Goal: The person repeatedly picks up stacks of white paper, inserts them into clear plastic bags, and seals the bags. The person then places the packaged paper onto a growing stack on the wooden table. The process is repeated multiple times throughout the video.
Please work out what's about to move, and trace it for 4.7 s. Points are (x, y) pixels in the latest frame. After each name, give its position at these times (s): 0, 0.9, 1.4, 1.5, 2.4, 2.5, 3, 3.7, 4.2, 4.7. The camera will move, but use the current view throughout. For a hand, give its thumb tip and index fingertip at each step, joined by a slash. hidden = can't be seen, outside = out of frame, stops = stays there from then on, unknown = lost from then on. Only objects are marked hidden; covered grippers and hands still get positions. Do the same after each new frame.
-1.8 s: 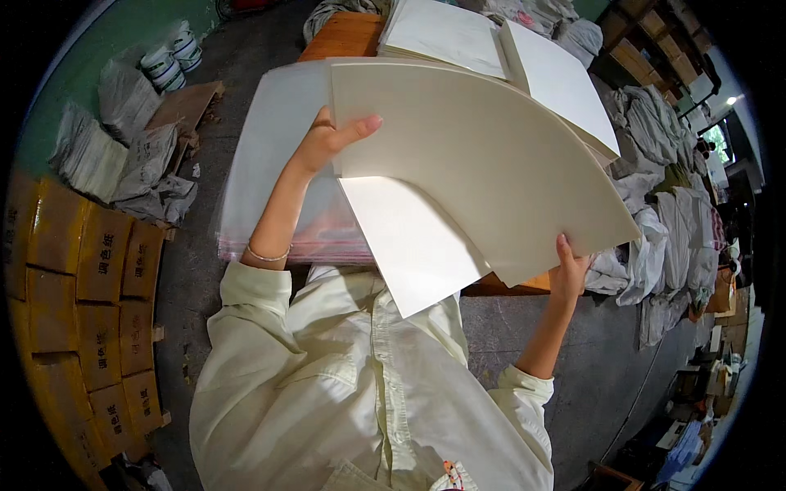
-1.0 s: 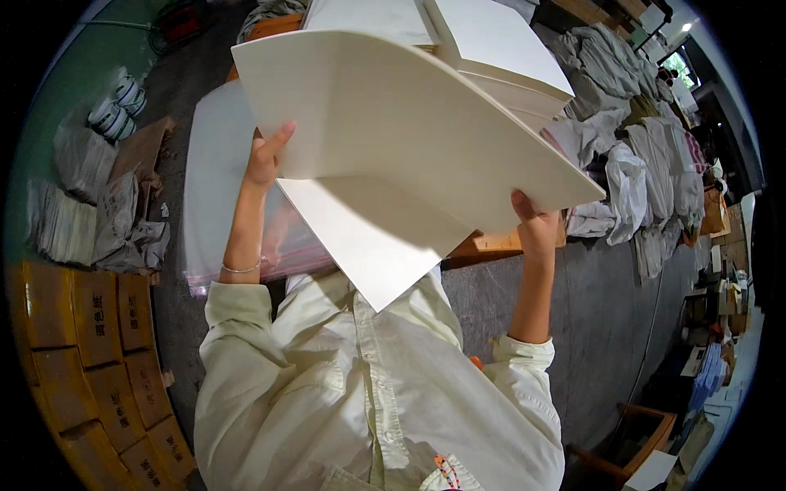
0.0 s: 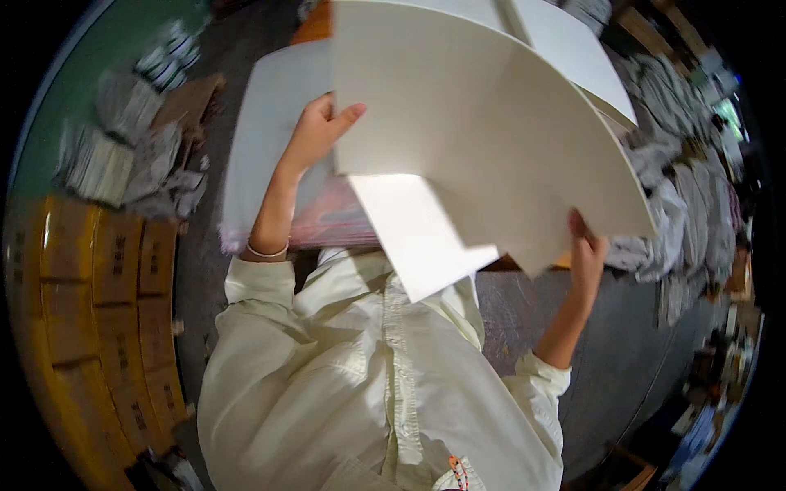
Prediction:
thin bundle of white paper sheets: (485, 129) (474, 196) (478, 202) (479, 206) (523, 179) (526, 179) (554, 175) (484, 309) (485, 257) (492, 261)
clear self-seal plastic bag: (289, 129) (289, 129) (289, 129) (280, 161) (200, 190) (199, 193) (201, 204) (395, 161) (376, 174) (380, 182)
left hand: (360, 116)/(354, 97) (305, 172)/(306, 157) (303, 215)/(307, 192) (298, 234)/(303, 205) (154, 153)/(165, 145) (128, 169)/(137, 161) (120, 207)/(137, 199) (381, 199)/(377, 199) (360, 241)/(349, 239) (359, 262)/(353, 255)
right hand: (575, 225)/(577, 208) (543, 258)/(538, 252) (546, 263)/(541, 257) (547, 267)/(542, 261) (570, 273)/(559, 264) (573, 276)/(560, 264) (579, 276)/(563, 268) (589, 337)/(575, 321) (572, 302)/(566, 294) (577, 311)/(574, 299)

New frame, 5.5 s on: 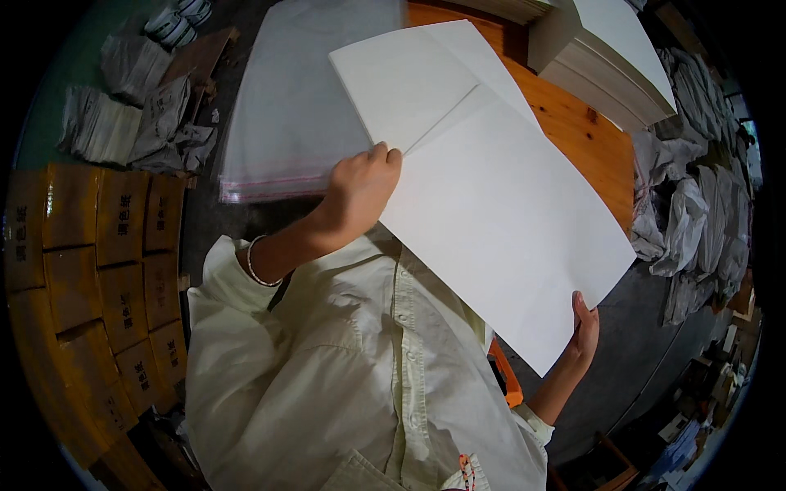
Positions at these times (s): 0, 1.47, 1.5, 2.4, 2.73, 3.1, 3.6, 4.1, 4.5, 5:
thin bundle of white paper sheets: (510, 218) (508, 211) (507, 211) (491, 196) (495, 199) (481, 157) (456, 149) (402, 100) (364, 91) (357, 99)
clear self-seal plastic bag: (418, 104) (413, 102) (412, 102) (420, 68) (424, 63) (422, 73) (415, 95) (402, 100) (372, 99) (365, 106)
left hand: (375, 177)/(380, 171) (351, 175)/(353, 176) (350, 176)/(352, 177) (410, 111)/(424, 87) (422, 111)/(430, 91) (424, 119)/(431, 94) (449, 165)/(468, 130) (459, 213)/(475, 176) (340, 237)/(337, 243) (355, 244)/(369, 253)
right hand: (578, 292)/(577, 281) (577, 286)/(573, 278) (577, 286)/(573, 278) (563, 278)/(554, 268) (566, 284)/(557, 274) (553, 264)/(545, 243) (538, 251)/(526, 227) (477, 166)/(461, 161) (449, 246)/(427, 229) (372, 250)/(372, 238)

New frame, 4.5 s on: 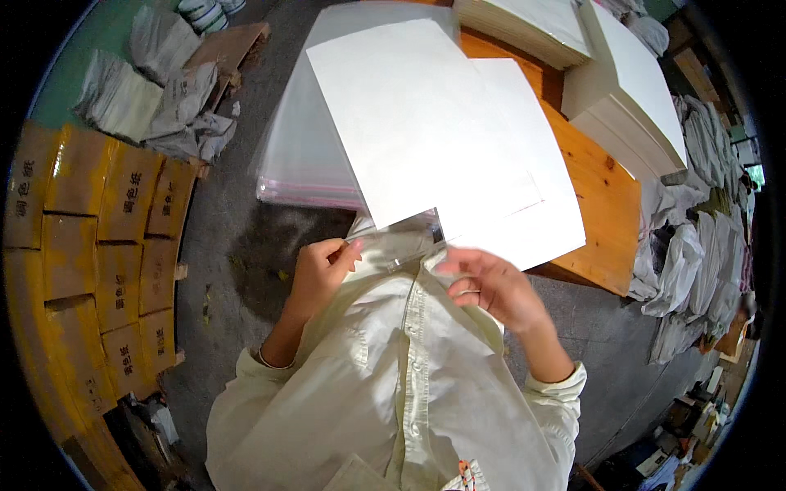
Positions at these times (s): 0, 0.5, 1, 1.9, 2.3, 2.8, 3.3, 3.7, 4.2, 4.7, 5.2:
thin bundle of white paper sheets: (411, 117) (402, 122) (404, 122) (414, 116) (410, 110) (443, 128) (495, 137) (496, 142) (500, 124) stops
clear self-seal plastic bag: (411, 123) (402, 127) (404, 128) (414, 122) (411, 114) (443, 133) (494, 143) (495, 147) (500, 128) stops
left hand: (365, 248)/(360, 253) (377, 256)/(388, 266) (368, 245)/(382, 255) (362, 219)/(369, 210) (350, 194)/(356, 189) (372, 207)/(378, 205) (394, 214)/(397, 201) (394, 216)/(396, 208) (411, 170)/(407, 169) (410, 165)/(408, 161) (416, 166)/(424, 147)
right hand: (470, 267)/(451, 250) (396, 263)/(397, 252) (410, 270)/(411, 263) (549, 244)/(591, 200) (501, 217)/(522, 159) (540, 223)/(538, 220) (541, 260)/(543, 256) (549, 265)/(550, 262) (561, 228)/(559, 230) (559, 221)/(562, 221) (559, 221)/(568, 216)

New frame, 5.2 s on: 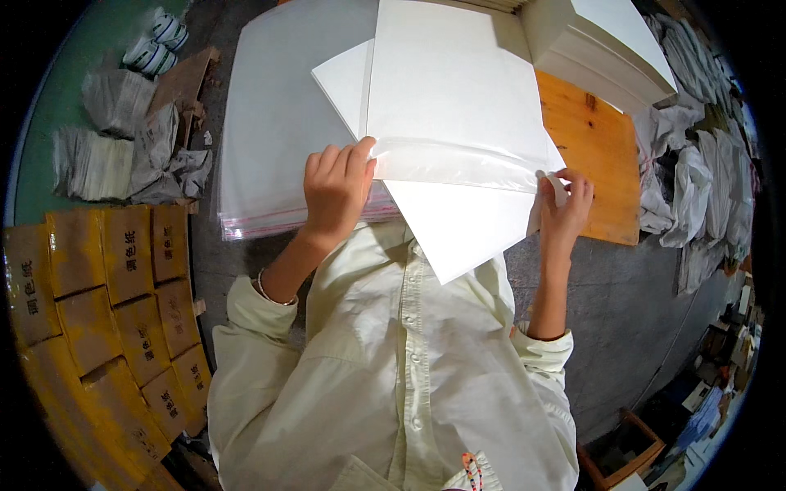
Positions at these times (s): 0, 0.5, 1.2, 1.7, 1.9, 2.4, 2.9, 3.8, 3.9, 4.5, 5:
thin bundle of white paper sheets: (454, 92) (455, 91) (455, 85) (454, 82) (461, 82) (450, 98) (493, 38) outside stops
clear self-seal plastic bag: (454, 97) (455, 96) (455, 91) (454, 88) (461, 88) (451, 104) (500, 45) outside stops
left hand: (371, 163)/(373, 141) (435, 195)/(450, 171) (420, 177)/(396, 125) (351, 156)/(346, 134) (394, 170)/(381, 135) (396, 205)/(397, 160) (468, 208)/(467, 178) (477, 192)/(471, 153) stops
right hand: (547, 181)/(556, 174) (550, 189)/(551, 167) (512, 173)/(542, 150) (582, 215)/(571, 193) (518, 239)/(487, 227) (511, 199)/(489, 204) (623, 202)/(618, 214) outside outside outside (492, 98)/(494, 91)

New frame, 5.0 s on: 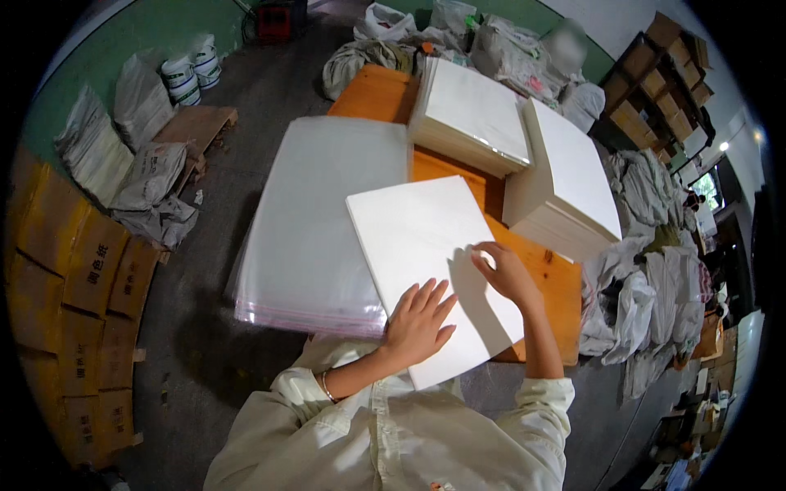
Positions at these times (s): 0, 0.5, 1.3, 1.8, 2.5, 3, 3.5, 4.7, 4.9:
thick stack of white paper: (432, 268) (438, 278) (463, 275) (465, 286) stops
left hand: (452, 326)/(452, 297) (406, 366)/(405, 377) (395, 318)/(398, 330) (432, 375)/(423, 385) (424, 384)/(457, 352) (428, 355)/(450, 339) (437, 340)/(455, 330) (431, 352)/(454, 335) (423, 364)/(452, 343)
right hand: (476, 255)/(477, 248) (521, 317)/(526, 304) (518, 342)/(519, 336) (445, 387)/(445, 373) (438, 382)/(446, 370) (439, 385)/(451, 368) (436, 384)/(450, 369) (438, 378)/(450, 362) (438, 378)/(451, 361)

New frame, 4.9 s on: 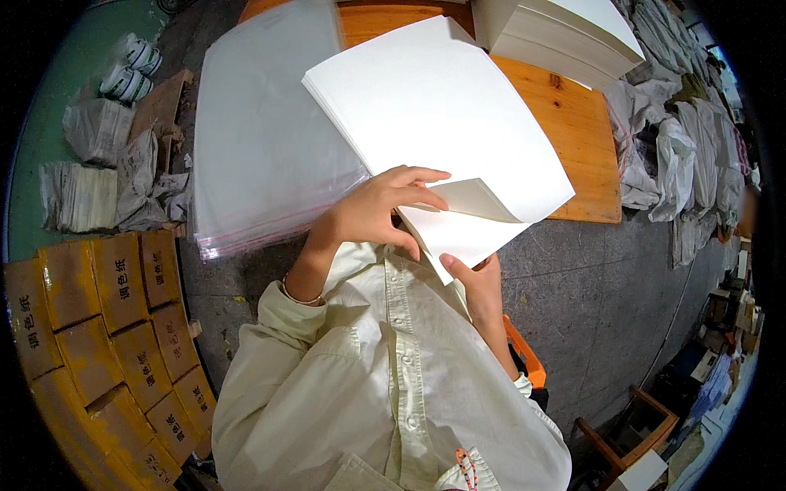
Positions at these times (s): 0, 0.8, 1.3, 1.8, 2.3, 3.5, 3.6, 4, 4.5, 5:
left hand: (418, 244)/(446, 208) (418, 246)/(443, 203) (419, 199)/(438, 163) (420, 240)/(438, 206) (418, 194)/(436, 177) (421, 240)/(430, 211) (421, 234)/(430, 208) (414, 193)/(423, 189) (415, 217)/(428, 202) (417, 230)/(439, 215)

